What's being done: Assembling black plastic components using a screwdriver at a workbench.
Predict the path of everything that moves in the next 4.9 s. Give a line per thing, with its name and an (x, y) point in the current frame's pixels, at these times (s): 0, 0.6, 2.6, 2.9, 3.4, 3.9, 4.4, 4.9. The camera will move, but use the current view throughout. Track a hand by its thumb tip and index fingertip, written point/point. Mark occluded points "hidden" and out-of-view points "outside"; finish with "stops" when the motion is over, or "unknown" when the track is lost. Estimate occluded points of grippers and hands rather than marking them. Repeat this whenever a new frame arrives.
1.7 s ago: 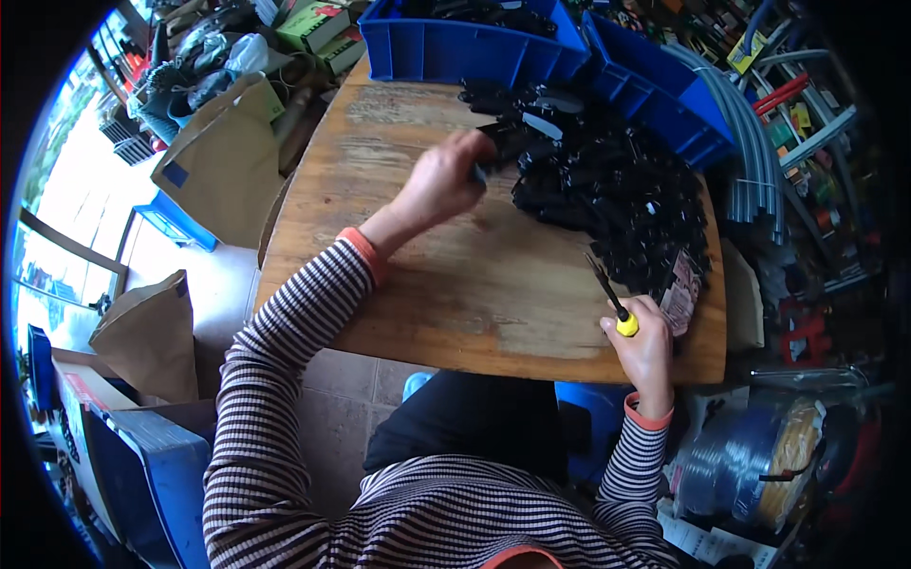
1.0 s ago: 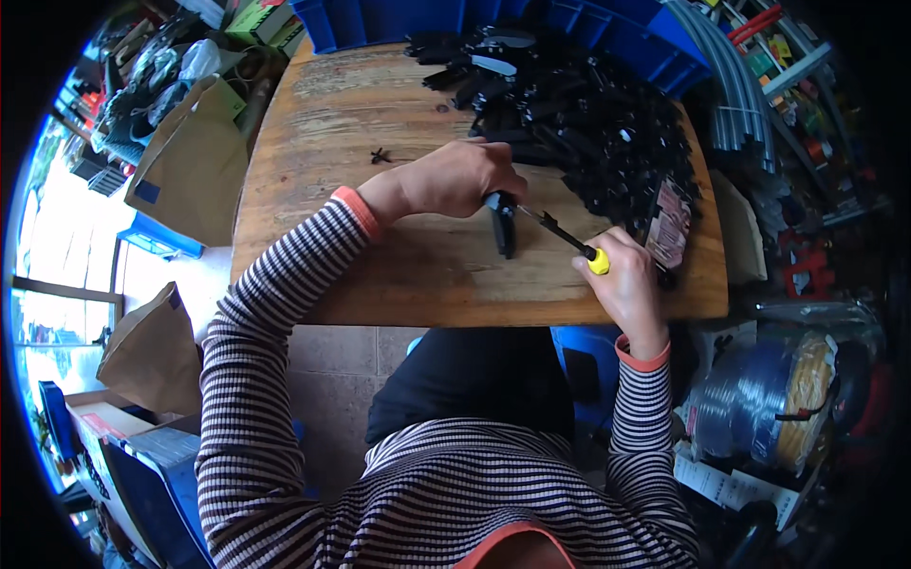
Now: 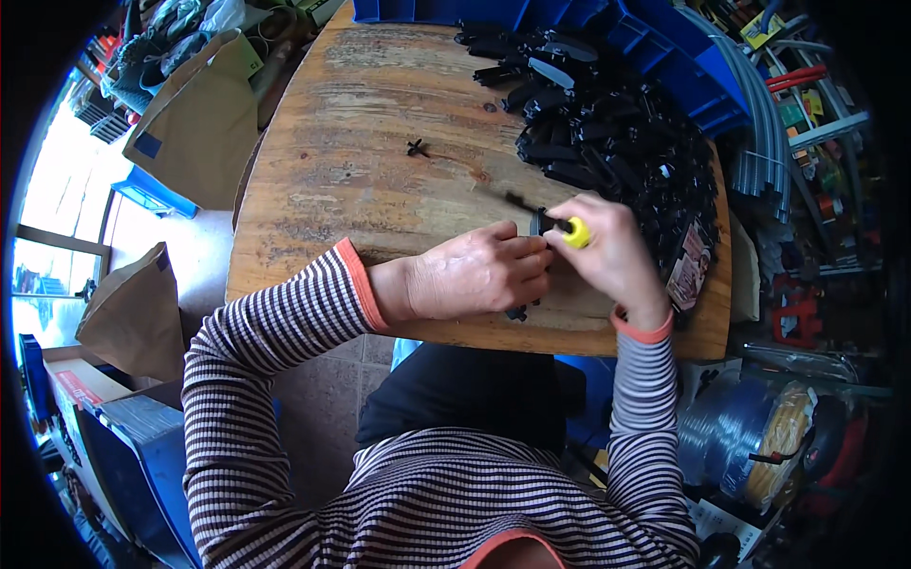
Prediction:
yellow-handled screwdriver: (569, 229) (651, 257) (558, 249) (569, 238) (684, 197) (615, 206) (619, 208) (587, 210)
black and grey plastic component: (530, 265) (531, 234) hidden hidden hidden hidden hidden hidden
black plastic component: hidden hidden (507, 103) (507, 103) (507, 103) (508, 108) (520, 235) (540, 262)
left hand: (519, 288)/(536, 275) (521, 235)/(548, 221) (520, 309)/(544, 284) (514, 308)/(543, 281) (532, 282)/(572, 264) (497, 93)/(515, 83) (495, 230)/(521, 215) (514, 274)/(553, 248)
right hand: (562, 217)/(562, 203) (636, 252)/(648, 243) (558, 242)/(561, 233) (564, 234)/(573, 224) (642, 179)/(653, 179) (602, 220)/(608, 207) (606, 225)/(610, 212) (563, 205)/(573, 198)

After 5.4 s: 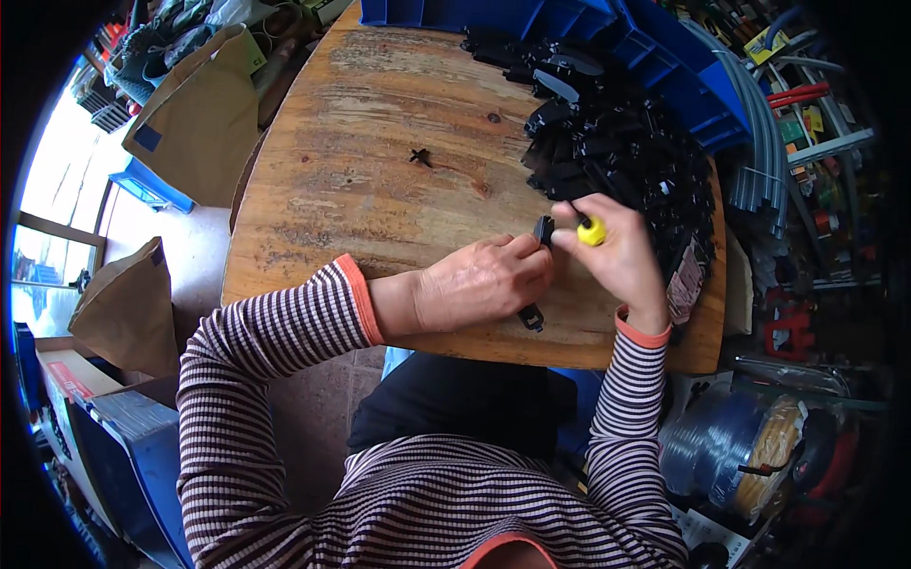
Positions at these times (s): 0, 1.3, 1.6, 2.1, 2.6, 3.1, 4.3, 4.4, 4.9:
yellow-handled screwdriver: (588, 226) (638, 260) (623, 266) (623, 252) (491, 272) (570, 207) (570, 257) (564, 259) (620, 198)
bunch of black and grey plastic components: hidden (519, 158) (547, 202) (531, 295) (457, 117) (452, 107) (545, 306) stops
left hand: (513, 293)/(542, 269) (516, 186)/(526, 156) (539, 218)/(556, 195) (525, 270)/(558, 263) (484, 130)/(492, 96) (475, 123)/(473, 98) (523, 313)/(545, 286) stops
right hand: (566, 217)/(575, 213) (608, 262)/(613, 249) (589, 271)/(593, 259) (605, 246)/(615, 233) (491, 264)/(491, 252) (551, 220)/(558, 206) (564, 250)/(570, 239) (562, 251)/(566, 240) (575, 181)/(577, 184)

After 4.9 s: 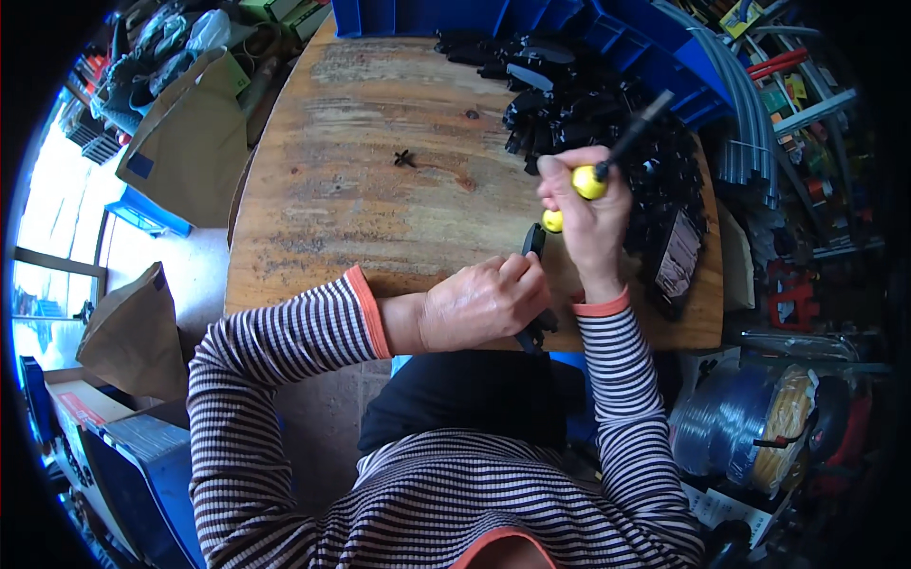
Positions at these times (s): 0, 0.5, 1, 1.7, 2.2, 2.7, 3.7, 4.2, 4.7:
yellow-handled screwdriver: (594, 178) (579, 229) (566, 221) (595, 230) (551, 240) (638, 184) (583, 136) (614, 210) (549, 211)
bunch of black and grey plastic components: (534, 289) outside hidden hidden hidden hidden hidden hidden hidden
black plastic component: hidden hidden hidden hidden hidden hidden (509, 144) (503, 239) (512, 260)
left hand: (513, 302)/(532, 277) outside (450, 59)/(460, 54) (512, 243)/(542, 239) (497, 305)/(514, 292) (506, 308)/(505, 300) (499, 148)/(510, 124) (518, 209)/(506, 212) (498, 293)/(519, 275)
right hand: (546, 166)/(549, 169) (570, 224)/(579, 208) (564, 224)/(573, 215) (564, 223)/(576, 212) (544, 236)/(542, 224) (559, 189)/(559, 182) (571, 130)/(580, 132) (586, 203)/(593, 202) (534, 207)/(544, 196)

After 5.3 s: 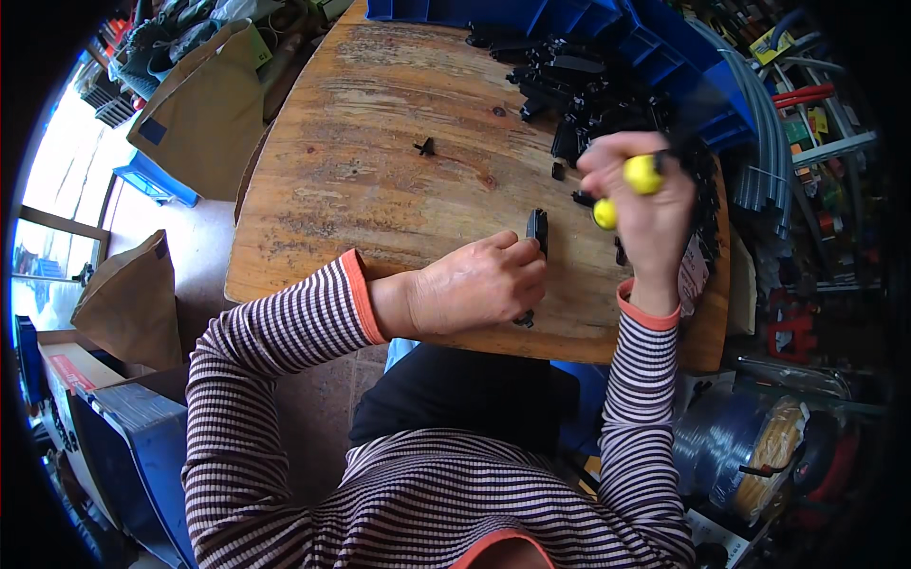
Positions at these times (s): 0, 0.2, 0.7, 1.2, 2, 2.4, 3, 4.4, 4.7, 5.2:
yellow-handled screwdriver: (648, 171) (602, 168) (554, 163) (647, 160) (618, 239) (605, 230) (574, 219) (578, 168) (698, 219) (686, 229)
black plastic component: (532, 265) (531, 261) (474, 121) hidden hidden hidden hidden hidden hidden hidden
black plastic component: hidden hidden hidden (519, 100) (547, 270) (513, 253) (479, 250) (531, 270) (539, 262) outside
left hand: (506, 304)/(523, 283) (511, 293)/(528, 278) (466, 135)/(469, 106) (512, 113)/(516, 94) (521, 289)/(545, 275) (493, 285)/(512, 258) (465, 297)/(470, 258) (505, 277)/(536, 261) (515, 273)/(541, 267) outside
right hand: (587, 165)/(599, 151) (551, 153)/(559, 144) (554, 169)/(559, 161) (615, 148)/(619, 155) (595, 231)/(603, 220) (579, 221)/(590, 210) (545, 209)/(554, 203) (539, 161)/(550, 157) (669, 184)/(672, 186) (660, 193)/(667, 200)

